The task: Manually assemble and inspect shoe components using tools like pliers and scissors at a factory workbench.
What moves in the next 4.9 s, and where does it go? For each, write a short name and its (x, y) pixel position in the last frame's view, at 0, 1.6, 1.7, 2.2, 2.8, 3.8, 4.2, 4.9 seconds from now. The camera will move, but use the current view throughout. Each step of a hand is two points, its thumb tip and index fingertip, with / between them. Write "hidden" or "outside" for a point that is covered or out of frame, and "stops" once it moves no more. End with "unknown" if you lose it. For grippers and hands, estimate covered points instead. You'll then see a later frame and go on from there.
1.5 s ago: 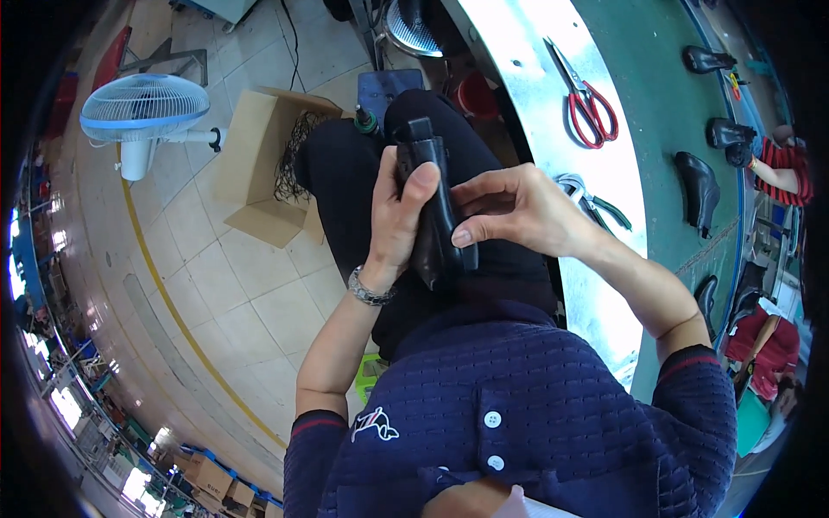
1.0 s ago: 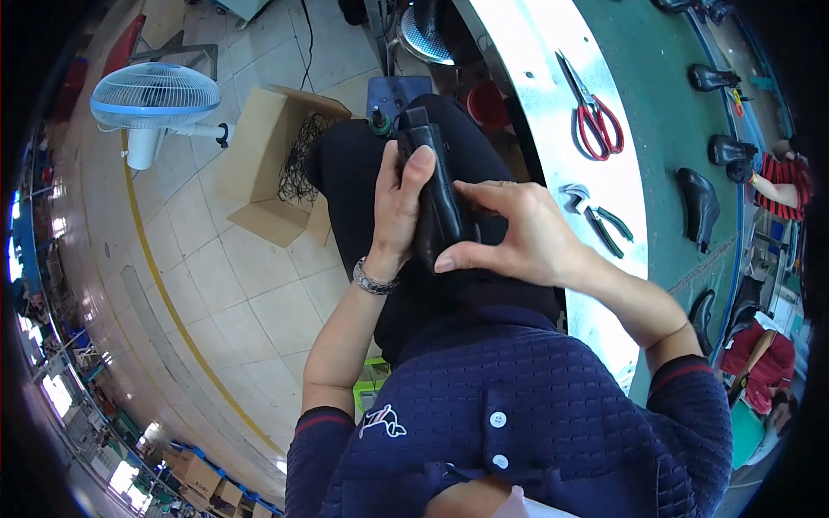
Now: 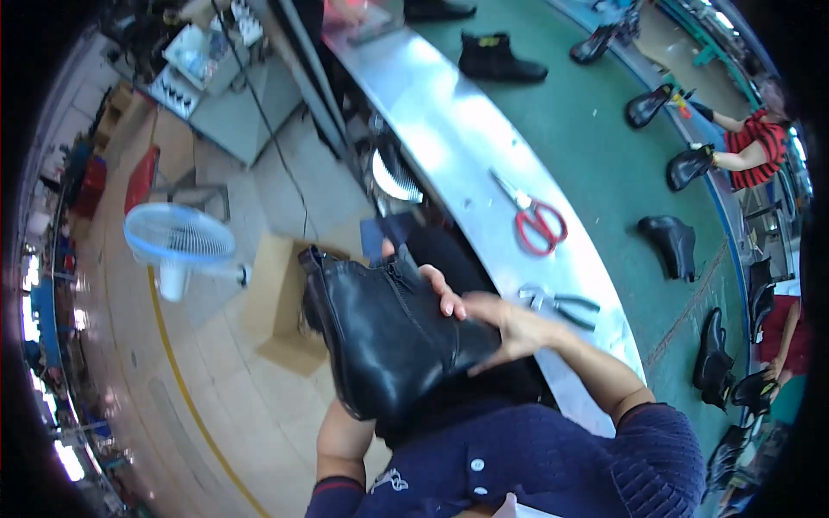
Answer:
black leather ankle boot: (389, 330) (622, 173) stops
black leather ankle boot: (499, 61) (522, 67) (514, 67) (453, 251) (397, 313) (363, 312) (341, 297) (354, 301)
green-handled lasting pliers: (557, 304) (557, 304) (557, 304) (557, 304) (557, 304) (518, 316) (376, 274) (384, 266)
thin black strap: hidden hidden hidden (434, 254) hidden (357, 286) (363, 289) (364, 295)
left hand: (380, 244)/(449, 279) (377, 314)/(393, 312) (372, 313)/(386, 312) (435, 325)/(383, 225) (420, 360)/(394, 308) (365, 288)/(366, 280) (345, 263)/(344, 244) (347, 265)/(345, 248)
right hand: (480, 366)/(457, 316) (465, 61)/(474, 57) (488, 46)/(496, 47) (449, 134)/(472, 171) (392, 208)/(377, 179) (520, 337)/(512, 304) (386, 287)/(386, 255) (411, 294)/(387, 251)

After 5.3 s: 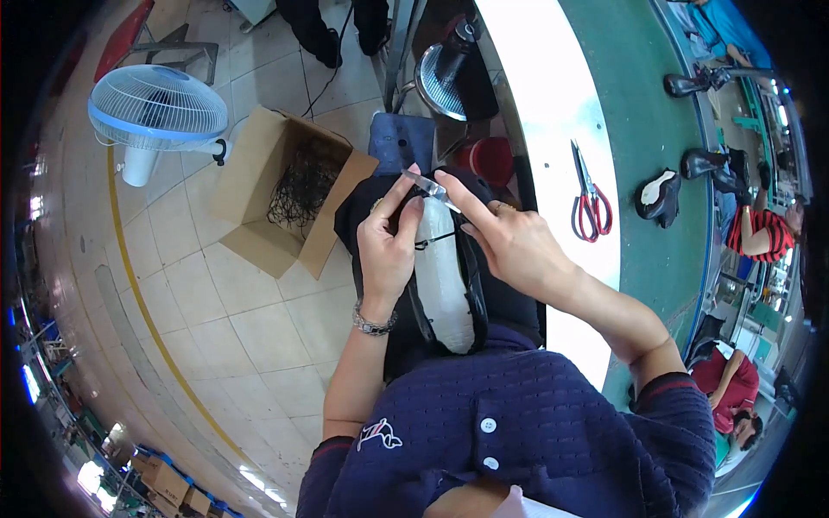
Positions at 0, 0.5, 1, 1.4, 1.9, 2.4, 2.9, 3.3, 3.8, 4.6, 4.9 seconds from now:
black leather ankle boot: (443, 269) (430, 265) (432, 263) (434, 263) (430, 263) (435, 263) (453, 246) (475, 174) (461, 154) (473, 160) (475, 158)
green-handled lasting pliers: (449, 201) (528, 204) (555, 233) (555, 233) (555, 233) (555, 233) (555, 233) (556, 219) (557, 167) (561, 126) (541, 142)
red-handled scissors: (588, 194) (588, 194) (588, 193) (542, 310) (488, 319) (568, 247) (602, 200) stops
thin black strap: (435, 240) (428, 229) (418, 226) (420, 230) (421, 232) hidden hidden hidden hidden hidden hidden
left hand: (415, 201)/(410, 172) (414, 238)/(372, 186) (400, 237)/(398, 228) (400, 241)/(398, 234) (398, 249)/(397, 241) (235, 240)/(201, 237) (451, 290)/(443, 299) (496, 171)/(491, 144) (474, 145)/(449, 112) (483, 188)/(487, 142) (487, 187)/(485, 143)
right hand: (480, 226)/(447, 165) (524, 231)/(536, 182) (584, 215)/(594, 203) (558, 335)/(520, 313) (481, 309)/(487, 341) (552, 253)/(550, 257) (571, 219)/(585, 202) (545, 232)/(556, 213) (545, 187)/(531, 143) (541, 169)/(534, 115) (524, 171)/(521, 114)

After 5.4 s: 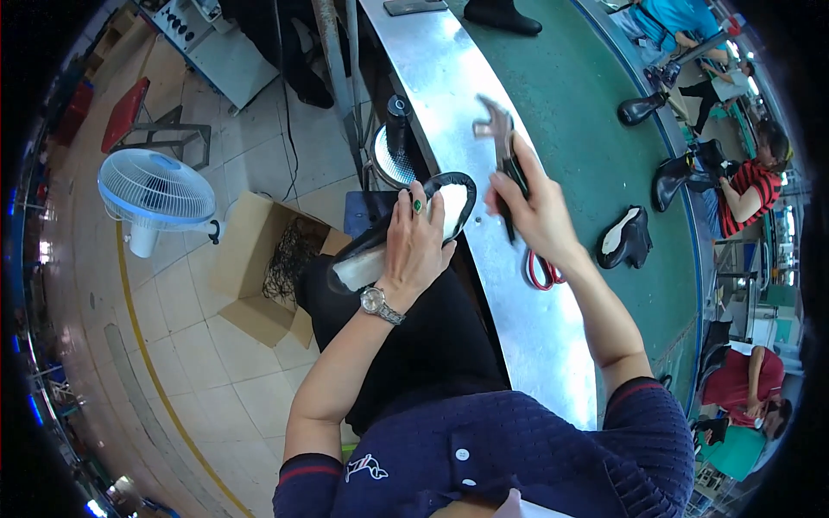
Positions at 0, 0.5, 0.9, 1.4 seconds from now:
black leather ankle boot: (404, 234) (404, 237) (405, 237) (421, 229)
green-handled lasting pliers: (504, 155) (457, 188) (442, 211) (444, 262)
left hand: (448, 243)/(434, 192) (450, 239)/(430, 217) (449, 239)/(425, 214) (404, 250)/(383, 208)
right hand: (487, 197)/(489, 150) (467, 216)/(458, 172) (461, 230)/(453, 183) (451, 280)/(439, 242)

